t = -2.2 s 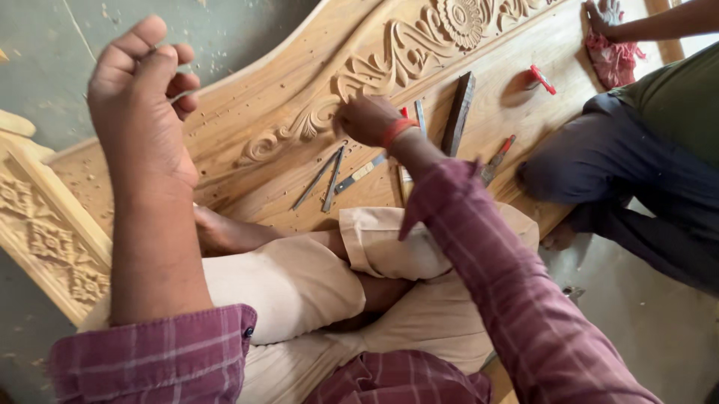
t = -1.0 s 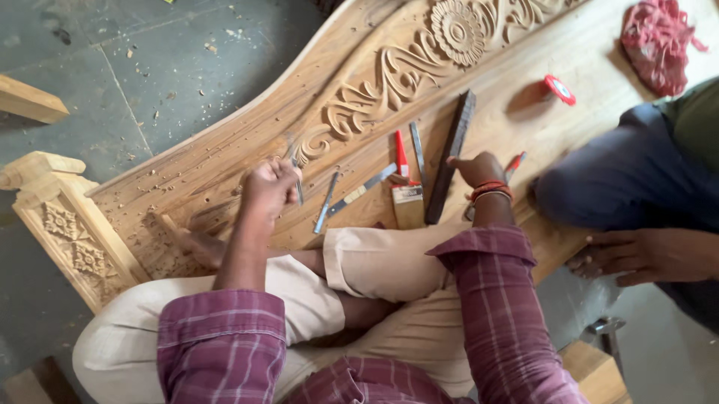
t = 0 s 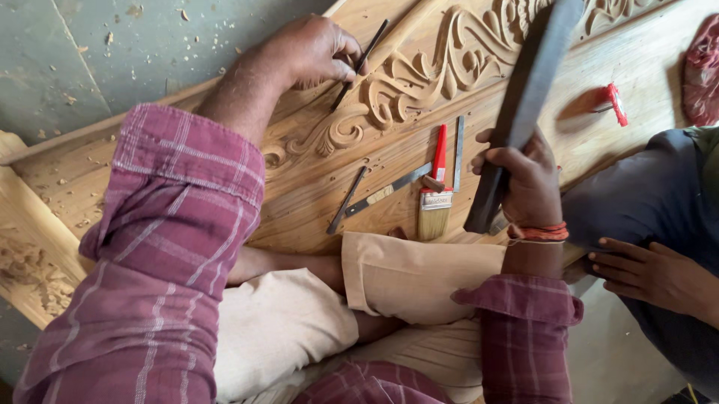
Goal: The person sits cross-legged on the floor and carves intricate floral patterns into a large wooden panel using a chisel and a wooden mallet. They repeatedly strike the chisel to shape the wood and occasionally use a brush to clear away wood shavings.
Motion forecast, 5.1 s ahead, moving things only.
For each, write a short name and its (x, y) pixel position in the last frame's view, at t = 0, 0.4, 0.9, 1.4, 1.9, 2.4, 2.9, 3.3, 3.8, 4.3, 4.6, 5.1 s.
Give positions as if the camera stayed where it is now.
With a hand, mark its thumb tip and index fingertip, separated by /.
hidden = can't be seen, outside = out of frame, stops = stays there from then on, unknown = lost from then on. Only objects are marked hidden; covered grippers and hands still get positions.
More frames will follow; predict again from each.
dark wooden bar mallet: (520, 112) (435, 76) (457, 70) (444, 72) (454, 63) (452, 62) (425, 67) (428, 64) (437, 57) (435, 54) (433, 59) (415, 62)
left hand: (353, 82)/(361, 67) (352, 85)/(364, 66) (349, 84)/(361, 68) (351, 79)/(358, 62) (350, 76)/(356, 59) (348, 74)/(354, 58) (346, 76)/(351, 58) (345, 72)/(351, 57) (343, 72)/(350, 58) (339, 65)/(345, 55) (339, 68)/(348, 58) (339, 68)/(341, 59)
right hand: (497, 147)/(500, 124) (433, 107)/(456, 42) (432, 95)/(457, 35) (436, 92)/(452, 38) (434, 90)/(452, 32) (435, 86)/(454, 28) (426, 88)/(443, 30) (422, 86)/(442, 28) (426, 81)/(445, 23) (426, 80)/(446, 14) (425, 80)/(442, 14) (418, 82)/(434, 19)

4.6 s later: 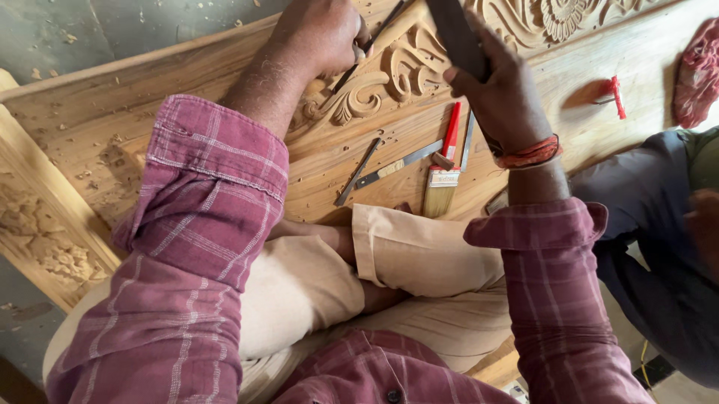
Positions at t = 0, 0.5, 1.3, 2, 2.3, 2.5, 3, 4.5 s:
thin metal carving chisel: (367, 47) (362, 47) (355, 46) (350, 54) (351, 53) (352, 53) (355, 61) (294, 86)
dark wooden bar mallet: (463, 47) (443, 49) (462, 37) (447, 43) (447, 46) (459, 45) (436, 65) (462, 104)
left hand: (356, 53)/(365, 44) (356, 54)/(358, 44) (351, 54)/(351, 47) (348, 60)/(351, 49) (349, 62)/(351, 51) (348, 63)/(350, 51) (347, 73)/(353, 56) (301, 76)/(303, 82)
right hand: (446, 70)/(468, 5) (438, 72)/(458, 9) (437, 65)/(454, 7) (436, 70)/(450, 17) (436, 74)/(450, 17) (435, 73)/(456, 18) (428, 99)/(455, 40) (435, 137)/(451, 102)

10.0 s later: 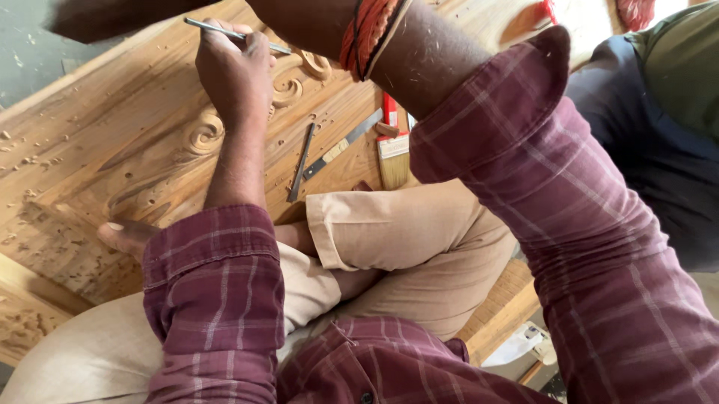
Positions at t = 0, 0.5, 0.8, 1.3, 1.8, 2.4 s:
thin metal carving chisel: (237, 36) (240, 37) (241, 41) outside (76, 257) (475, 218)
dark wooden bar mallet: hidden hidden hidden (464, 97) (454, 114) (424, 88)
left hand: (255, 38)/(248, 39) (256, 38)/(250, 39) (251, 40)/(247, 42) outside (150, 248)/(5, 199) (466, 261)/(459, 203)

